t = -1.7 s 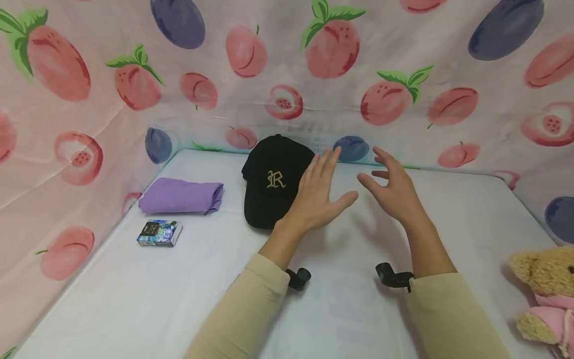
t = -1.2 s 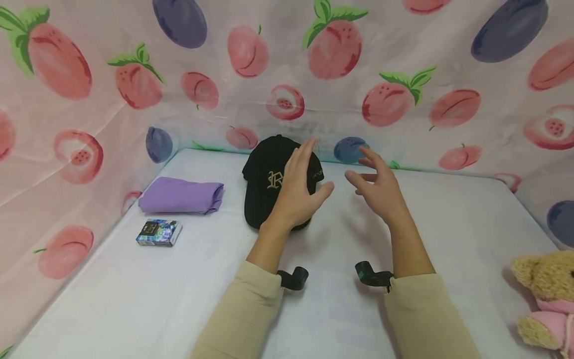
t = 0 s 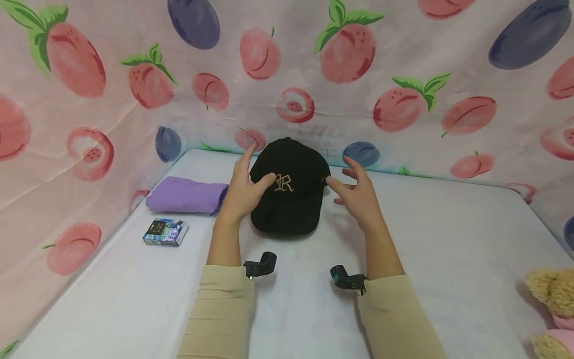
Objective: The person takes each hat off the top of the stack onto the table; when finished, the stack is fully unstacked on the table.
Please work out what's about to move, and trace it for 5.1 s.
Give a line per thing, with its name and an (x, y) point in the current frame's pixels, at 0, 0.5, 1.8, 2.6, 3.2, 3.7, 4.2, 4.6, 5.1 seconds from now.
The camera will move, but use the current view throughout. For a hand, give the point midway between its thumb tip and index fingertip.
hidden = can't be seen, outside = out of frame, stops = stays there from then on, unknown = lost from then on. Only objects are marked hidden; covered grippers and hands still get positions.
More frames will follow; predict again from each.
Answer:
black cap with gold R: (288, 185) (288, 185) (288, 183) (289, 178) (295, 173) (298, 171) (304, 169) (314, 165) (324, 163)
left hand: (267, 158) (263, 179) (264, 179) (265, 174) (268, 169) (272, 167) (277, 164) (282, 160) (291, 160)
right hand: (337, 166) (328, 174) (323, 176) (323, 173) (329, 166) (335, 162) (342, 159) (350, 155) (360, 154)

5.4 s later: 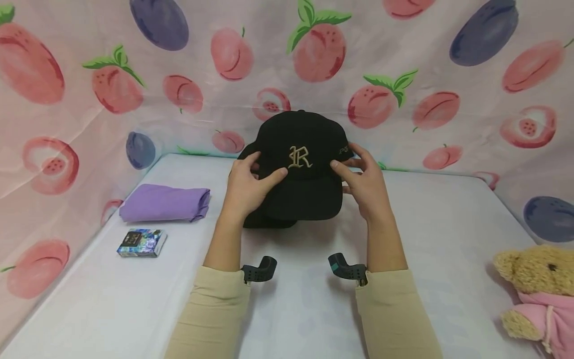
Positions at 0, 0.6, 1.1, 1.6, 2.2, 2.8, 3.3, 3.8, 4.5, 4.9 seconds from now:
black cap with gold R: (300, 165) (310, 164) (319, 160) (326, 161) (340, 165) (354, 173) (362, 176) (372, 180) (382, 184) (388, 186)
left hand: (274, 161) (282, 159) (293, 157) (300, 158) (314, 161) (330, 168) (337, 172) (349, 176) (359, 181) (366, 184)
right hand: (341, 151) (352, 150) (362, 149) (369, 149) (382, 153) (395, 160) (401, 163) (411, 169) (418, 174) (424, 177)

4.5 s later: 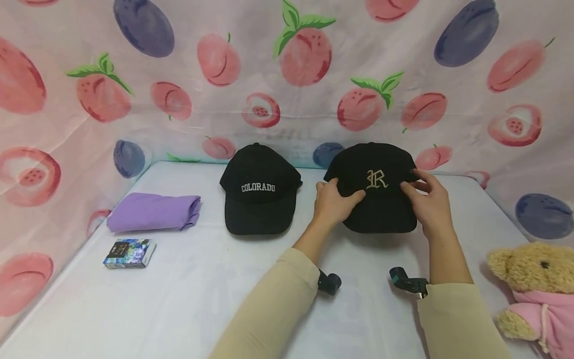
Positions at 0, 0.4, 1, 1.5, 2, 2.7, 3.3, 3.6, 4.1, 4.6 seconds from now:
black cap with gold R: (373, 185) (379, 188) (386, 191) (391, 193) (396, 192) (401, 195) (406, 195) (406, 195) (409, 195) (415, 195)
left hand: (351, 183) (357, 187) (366, 192) (369, 197) (378, 199) (384, 205) (393, 209) unknown
right hand: (409, 174) (415, 177) (423, 180) (427, 183) (430, 184) (424, 190) (425, 192) (425, 192) (429, 192) (435, 191)

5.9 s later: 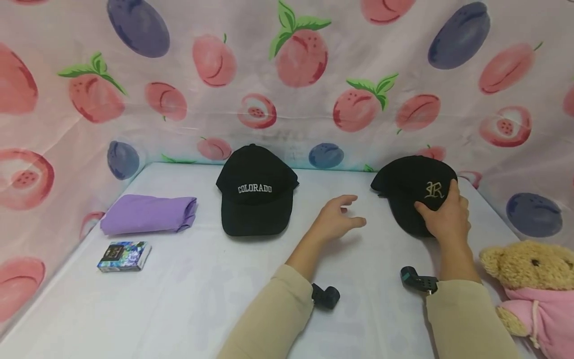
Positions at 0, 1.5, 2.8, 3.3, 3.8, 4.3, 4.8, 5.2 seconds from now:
black cap with gold R: (418, 192) (435, 190) (442, 188) (444, 187) stops
left hand: (362, 208) (341, 209) (324, 206) (319, 203) (306, 194) (289, 185) (268, 177) (247, 173)
right hand: (437, 191) (451, 190) (459, 190) (462, 189) stops

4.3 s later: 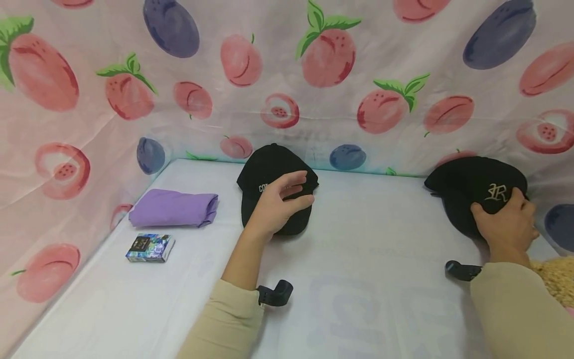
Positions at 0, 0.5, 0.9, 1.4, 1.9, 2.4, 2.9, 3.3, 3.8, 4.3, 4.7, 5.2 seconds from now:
left hand: (311, 186) (290, 177) (269, 172) (256, 177) (253, 185) (252, 190) (252, 193) stops
right hand: (499, 197) (499, 196) (499, 196) (500, 196) (502, 187) (491, 177) (481, 173) (472, 170) (457, 170) (441, 171) (432, 170) (413, 169)

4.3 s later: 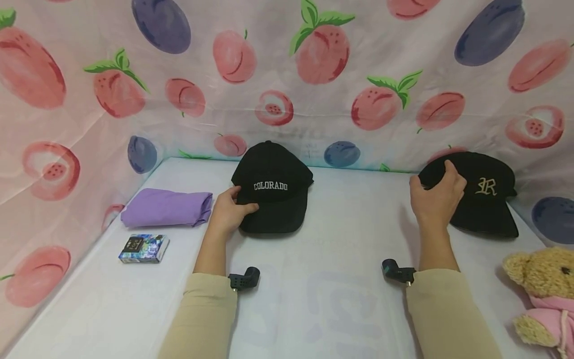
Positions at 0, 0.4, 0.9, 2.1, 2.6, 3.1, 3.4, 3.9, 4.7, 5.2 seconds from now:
right hand: (434, 167) (425, 166) (406, 165) (362, 172) (349, 173) (337, 175) (327, 176) (311, 181) (302, 187) (301, 186)

